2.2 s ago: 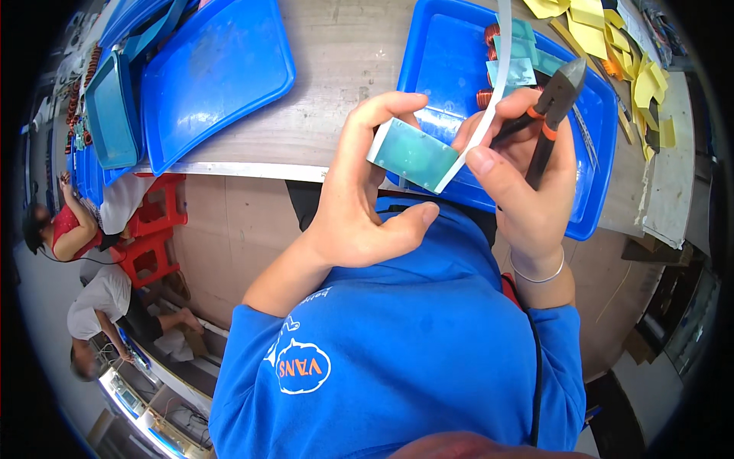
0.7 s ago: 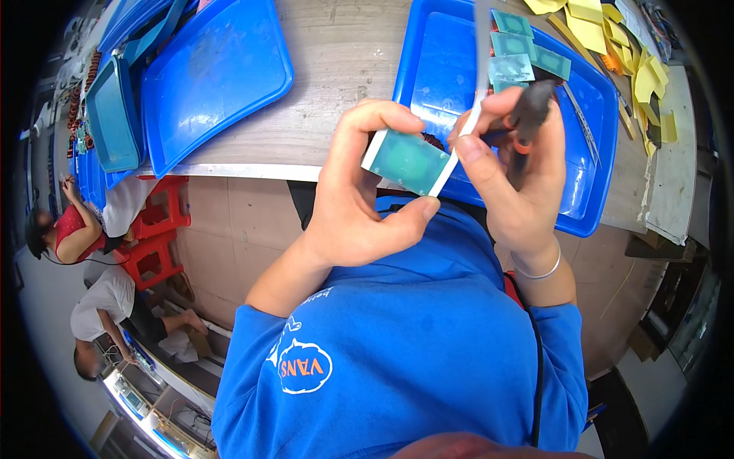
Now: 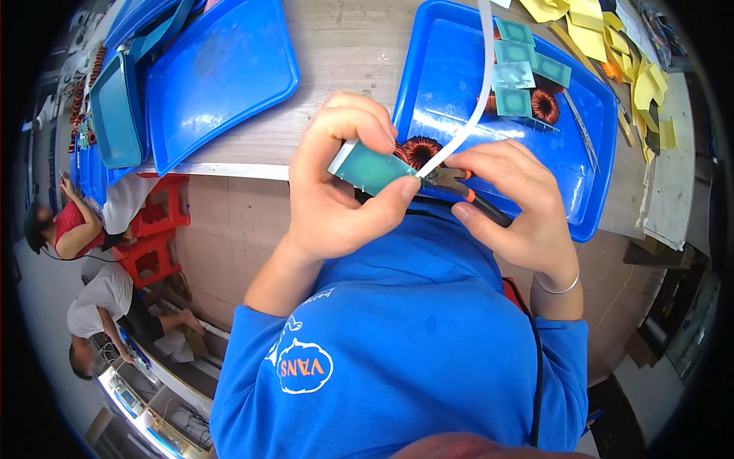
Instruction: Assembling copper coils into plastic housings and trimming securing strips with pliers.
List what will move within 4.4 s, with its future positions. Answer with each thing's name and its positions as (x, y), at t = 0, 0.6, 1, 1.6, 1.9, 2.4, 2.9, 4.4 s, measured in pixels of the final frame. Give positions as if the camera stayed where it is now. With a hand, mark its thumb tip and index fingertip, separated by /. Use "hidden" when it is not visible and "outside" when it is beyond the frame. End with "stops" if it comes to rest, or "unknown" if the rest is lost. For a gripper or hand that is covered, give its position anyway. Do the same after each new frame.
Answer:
black and orange cutting pliers: (459, 186) (470, 189) (520, 126) (472, 133) (473, 128) (494, 142) (502, 161) (625, 157)
long white strip: (487, 80) (477, 82) (564, 103) (432, 45) (442, 41) (455, 43) (441, 44) (639, 127)
copper coil on green base: (372, 170) (386, 164) (443, 137) (435, 135) (433, 138) (451, 141) stops
left hand: (410, 184)/(385, 140) (418, 176)/(402, 142) (445, 161)/(444, 124) (412, 182)/(409, 108) (420, 188)/(408, 120) (393, 146)/(382, 101) (479, 126)/(478, 122) (490, 116)/(506, 91)
right hand: (464, 204)/(458, 166) (473, 201)/(464, 167) (496, 149)/(503, 116) (448, 156)/(455, 124) (454, 148)/(458, 122) (473, 161)/(477, 128) (491, 179)/(499, 142) (590, 161)/(599, 133)

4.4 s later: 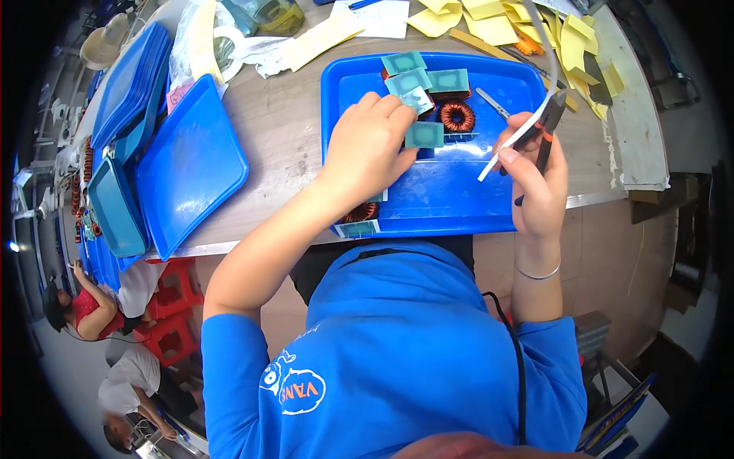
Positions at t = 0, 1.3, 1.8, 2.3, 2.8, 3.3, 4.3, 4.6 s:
black and orange cutting pliers: (545, 130) (569, 83) (580, 87) (518, 136) (510, 139) (590, 150) (440, 145) (446, 157)
long white strip: (548, 92) (571, 61) (578, 62) (502, 76) (472, 83) (566, 107) (407, 112) (422, 117)
copper coil on green base: (422, 135) (408, 160) (408, 160) (408, 160) hidden hidden (342, 195) (349, 196)
left hand: (408, 148)/(412, 120) (500, 76)/(497, 69) (496, 57)/(495, 43) (455, 206)/(448, 199) (416, 204)/(417, 189) (412, 184)/(427, 165) (361, 249)/(327, 143) (359, 247)/(333, 145)
right hand: (505, 152)/(510, 119) (562, 95)/(552, 71) (564, 103)/(561, 72) (495, 175)/(481, 107) (444, 176)/(464, 140) (531, 151)/(557, 125) (386, 193)/(398, 143) (385, 195)/(401, 148)

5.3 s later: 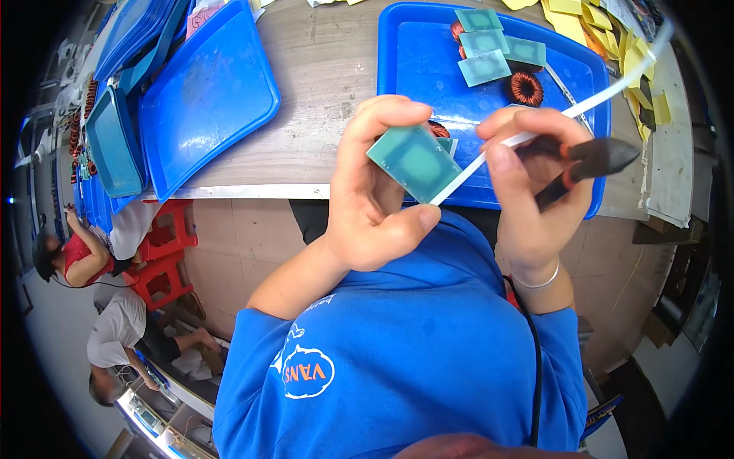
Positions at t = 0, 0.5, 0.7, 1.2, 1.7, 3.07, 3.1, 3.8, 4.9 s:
black and orange cutting pliers: (569, 163) (561, 135) (567, 130) (446, 186) (478, 184) (561, 105) (559, 105) (537, 113) (533, 125)
long white strip: (568, 114) (555, 96) (490, 89) (493, 73) (538, 70) (538, 80) (537, 79) (528, 85) (529, 91)
copper coil on green base: (413, 162) (411, 158) (364, 141) (350, 159) (350, 152) (417, 145) (413, 144) (421, 163) (415, 164)
left hand: (428, 214)/(416, 100) (426, 217)/(402, 94) (384, 201)/(356, 79) (392, 182)/(352, 107) (388, 186)/(383, 109) (411, 176)/(406, 87) (408, 169)/(400, 81) (421, 217)/(427, 113) (433, 214)/(424, 120)
right hand: (491, 152)/(516, 113) (487, 142)/(510, 93) (499, 160)/(524, 93) (447, 207)/(432, 158) (467, 201)/(454, 159) (508, 147)/(515, 80) (502, 147)/(512, 83) (476, 156)/(491, 99) (474, 149)/(487, 104)

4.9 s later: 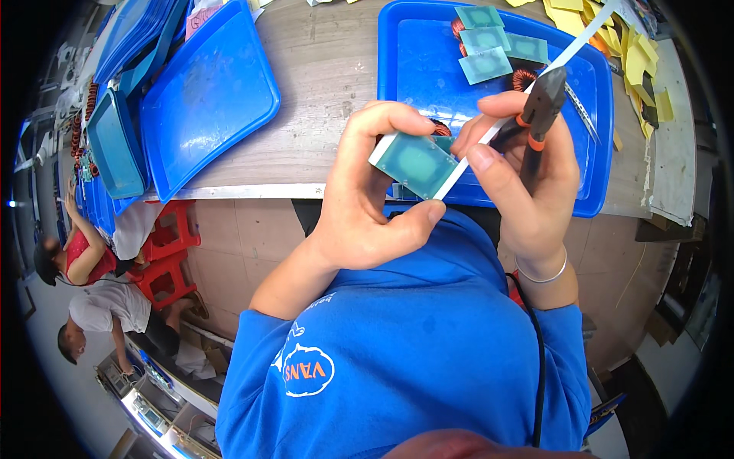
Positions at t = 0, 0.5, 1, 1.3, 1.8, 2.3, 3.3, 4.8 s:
black and orange cutting pliers: (534, 124) (505, 181) (457, 180) (455, 181) (510, 110) (452, 89) (478, 125) (648, 145)
long white strip: (530, 90) (470, 68) (491, 63) (507, 71) (598, 36) (497, 20) (585, 48) (634, 74)
copper coil on green base: (415, 164) (350, 146) (347, 154) (361, 158) (392, 83) (413, 104) (426, 128) hidden
left hand: (433, 214)/(423, 119) (391, 173)/(358, 106) (385, 174)/(360, 124) (394, 174)/(374, 131) (400, 116)/(391, 45) (421, 118)/(424, 78) (412, 147)/(438, 102) (475, 96)/(469, 58)
right hand: (474, 148)/(487, 102) (479, 201)/(482, 143) (458, 199)/(444, 155) (456, 195)/(439, 152) (467, 141)/(477, 94) (442, 115)/(443, 76) (456, 146)/(462, 113) (583, 128)/(621, 102)

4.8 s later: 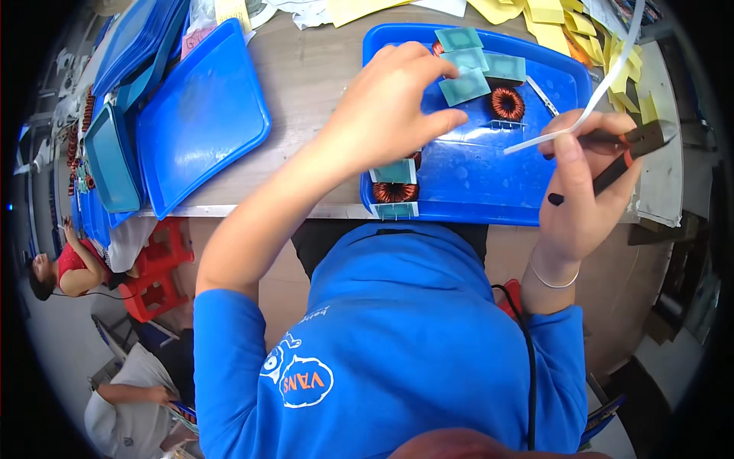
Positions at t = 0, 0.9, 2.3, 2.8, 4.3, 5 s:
black and orange cutting pliers: (622, 151) (632, 165) (538, 134) (528, 138) (466, 177) (536, 161)
long white strip: (606, 84) (625, 117) (489, 116) (488, 115) (546, 87) (529, 82)
copper coil on green base: (464, 87) (475, 70) (401, 169) (395, 174) (345, 173) (390, 207)
left hand: (455, 116)/(449, 79) (459, 89)/(465, 51) (409, 227)/(390, 115) (419, 222)/(390, 123) (385, 196)/(363, 133) (429, 233)/(432, 187)
right hand: (556, 141)/(594, 112) (586, 157)/(615, 128) (471, 168)/(492, 98) (462, 165)/(480, 101) (464, 200)/(445, 158) (465, 188)/(499, 133)

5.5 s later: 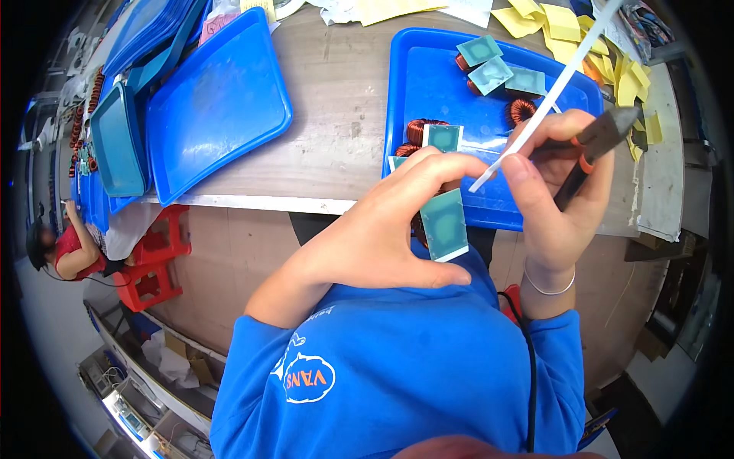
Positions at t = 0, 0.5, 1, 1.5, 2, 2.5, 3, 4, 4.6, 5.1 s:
black and orange cutting pliers: (584, 153) (605, 153) (578, 140) (554, 147) (553, 156) (553, 163) (530, 159) (551, 176) (473, 195) (467, 200)
long white strip: (556, 90) (583, 100) (555, 102) (525, 112) (527, 117) (535, 118) (595, 52) (570, 102) (533, 92) (552, 100)
copper coil on green base: (443, 225) (422, 206) (436, 160) (430, 170) (432, 173) (429, 179) (430, 174) (418, 182) (373, 175) (377, 182)
left hand: (459, 287)/(485, 169) (431, 227)/(460, 135) (434, 196)/(414, 90) (436, 228)/(433, 111) (434, 229)/(434, 115) (452, 228)/(432, 124) (446, 218)/(439, 143) (443, 214)/(429, 149) (414, 190)/(384, 143) (415, 192)/(394, 154)
right hand: (506, 160)/(548, 124) (545, 166)/(578, 114) (520, 159)/(546, 105) (494, 169)/(512, 114) (491, 177)/(516, 124) (486, 178)/(515, 136) (476, 171)/(504, 139) (479, 180)/(518, 141) (474, 214)/(463, 173) (472, 213)/(456, 177)

